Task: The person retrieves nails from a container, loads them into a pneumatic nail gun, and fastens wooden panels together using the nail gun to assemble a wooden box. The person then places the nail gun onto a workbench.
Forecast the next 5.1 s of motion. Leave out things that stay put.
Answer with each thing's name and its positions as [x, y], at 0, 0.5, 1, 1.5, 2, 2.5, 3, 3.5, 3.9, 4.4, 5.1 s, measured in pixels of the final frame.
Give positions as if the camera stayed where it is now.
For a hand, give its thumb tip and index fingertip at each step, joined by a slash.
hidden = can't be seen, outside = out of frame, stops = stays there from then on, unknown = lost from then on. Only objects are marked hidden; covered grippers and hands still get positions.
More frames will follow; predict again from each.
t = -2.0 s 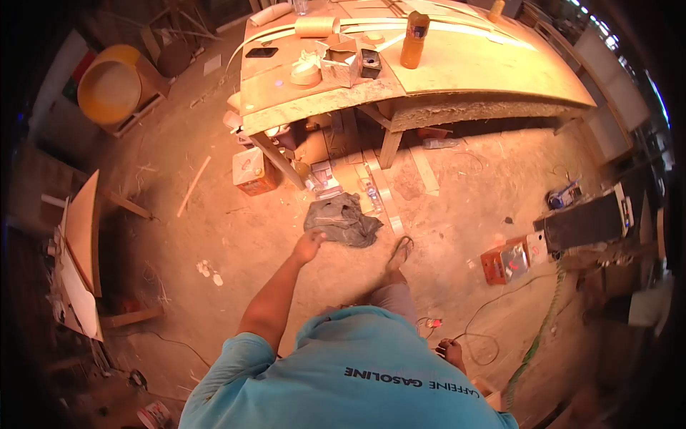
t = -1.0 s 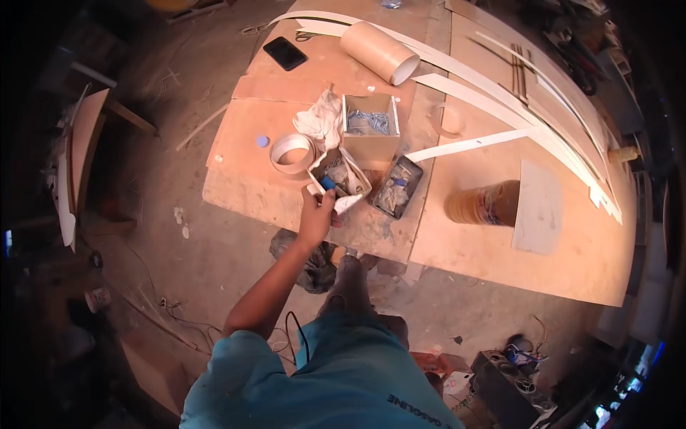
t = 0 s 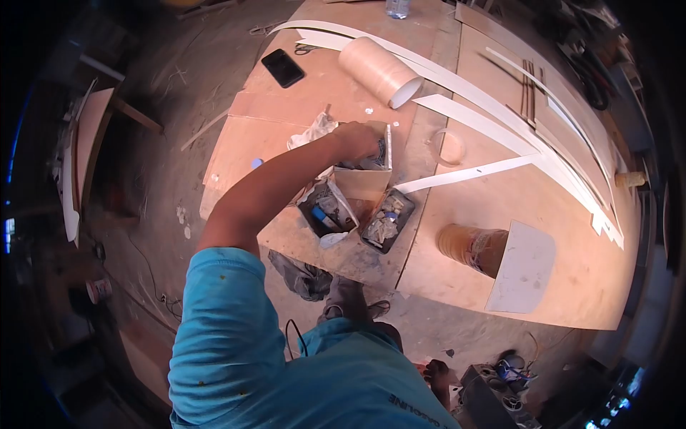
silver strip of nails: hidden hidden hidden hidden hidden [372, 143] [231, 285] outside outside outside outside
left hand: [360, 158]/[366, 156] [359, 155]/[370, 145] [355, 146]/[366, 145] [369, 160]/[371, 158] [365, 156]/[364, 154] [366, 139]/[371, 127] [215, 280]/[223, 275] outside outside outside outside
right hand: [431, 364]/[430, 362] [434, 358]/[433, 357] [430, 362]/[431, 359] [428, 363]/[426, 361] [431, 361]/[431, 358] [424, 342]/[423, 345] [384, 320]/[386, 319] [413, 374]/[414, 372] [278, 428]/[280, 420] outside outside

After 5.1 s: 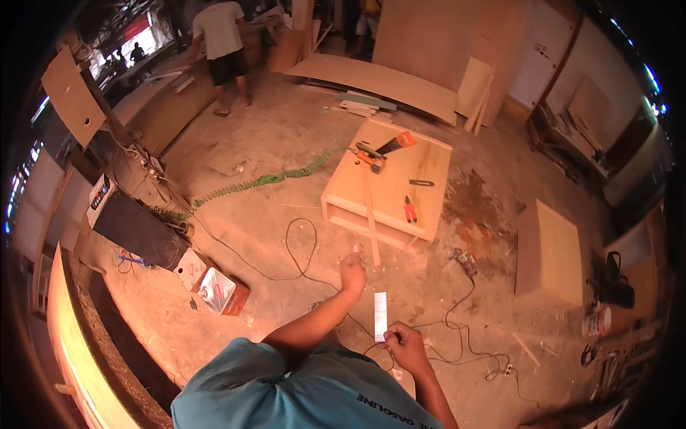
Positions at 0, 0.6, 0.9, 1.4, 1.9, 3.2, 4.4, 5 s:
silver strip of nails: [381, 316] [321, 234] [303, 176] [296, 120] [316, 119] hidden [361, 173] [369, 177]
orange and black pneumatic nail gun: [369, 157] [369, 157] [369, 157] [369, 157] [369, 157] [364, 173] [370, 186] [369, 193]
left hand: [358, 249]/[364, 261] [313, 207]/[328, 209] [289, 154]/[305, 155] [296, 111]/[301, 115] [323, 118]/[324, 124] [342, 164]/[338, 165] [340, 171]/[336, 173] [325, 179]/[322, 182]
right hand: [387, 334]/[386, 334] [319, 216]/[320, 225] [312, 191]/[320, 204] [342, 136]/[344, 138] [335, 145]/[340, 150] [344, 170]/[352, 169] [361, 174]/[359, 176] [370, 175]/[370, 179]

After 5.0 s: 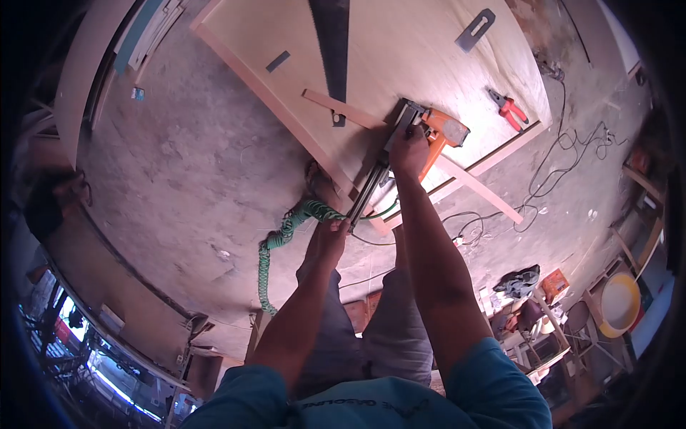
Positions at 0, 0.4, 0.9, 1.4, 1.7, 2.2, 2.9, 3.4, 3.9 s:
orange and black pneumatic nail gun: [418, 137] [417, 136] [417, 135] [418, 135] [416, 135] [436, 137] [496, 331] [435, 421] outside
left hand: [347, 219]/[347, 221] [348, 220]/[346, 225] [349, 220]/[345, 223] [349, 221]/[346, 220] [345, 229]/[337, 223] [330, 223]/[317, 203] [412, 387]/[418, 363] outside/[417, 411] outside
right hand: [401, 127]/[407, 129] [401, 126]/[410, 128] [387, 139]/[410, 130] [388, 154]/[407, 131] [391, 182]/[396, 157] [397, 173]/[407, 155] [436, 395]/[450, 365] [417, 428]/[420, 421] outside

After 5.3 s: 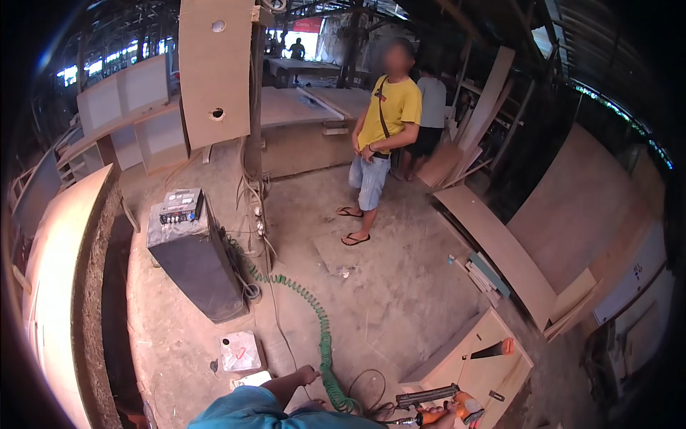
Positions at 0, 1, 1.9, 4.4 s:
orange and black pneumatic nail gun: [442, 406] [450, 417] outside hidden
green coiled air hose: [327, 365] [333, 370] [346, 374] hidden
left hand: [323, 373]/[314, 380] [372, 383]/[364, 387] [343, 396]/[344, 394] unknown
right hand: [451, 403]/[447, 398] [465, 415]/[463, 407] outside unknown

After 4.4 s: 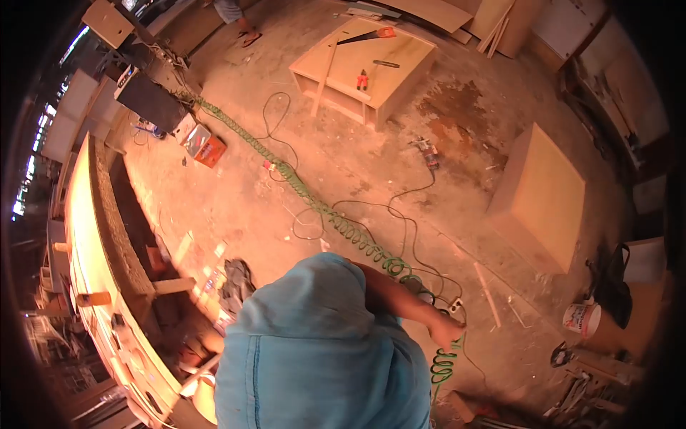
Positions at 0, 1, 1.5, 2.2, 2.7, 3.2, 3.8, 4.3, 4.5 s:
orange and black pneumatic nail gun: hidden [618, 368] [653, 301] hidden [632, 214] [589, 235] [582, 259] stops
green coiled air hose: hidden [557, 314] [588, 292] [630, 201] [500, 133] stops

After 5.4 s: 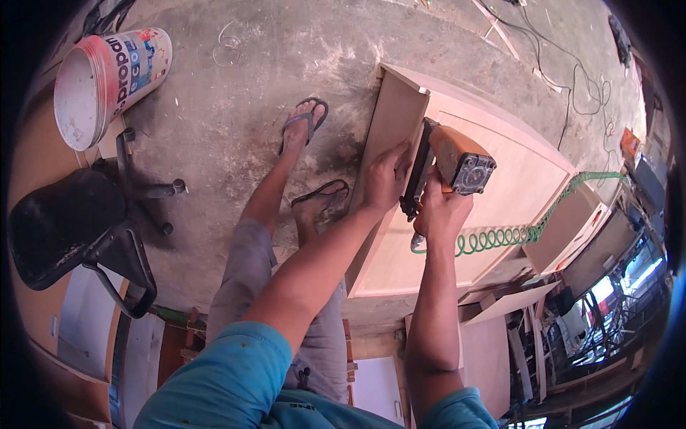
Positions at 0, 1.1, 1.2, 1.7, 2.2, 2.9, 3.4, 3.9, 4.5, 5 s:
orange and black pneumatic nail gun: [446, 166] [434, 198] [434, 199] [433, 200] [425, 215] [413, 232] [405, 249] [401, 254] [397, 261] [386, 276]
left hand: [405, 162]/[406, 142] [394, 196]/[394, 188] [393, 197]/[394, 189] [394, 199]/[394, 189] [386, 217]/[385, 207] [382, 225]/[383, 218] [375, 243]/[373, 234] [375, 246]/[375, 239] [369, 250]/[371, 240] [364, 263]/[366, 256]
right hand: [432, 172]/[436, 173] [421, 206]/[426, 202] [420, 207]/[425, 202] [419, 208]/[424, 206] [411, 225]/[417, 222] [398, 242]/[408, 236] [393, 255]/[397, 253] [389, 262]/[395, 257] [385, 268]/[389, 266] [376, 282]/[382, 278]

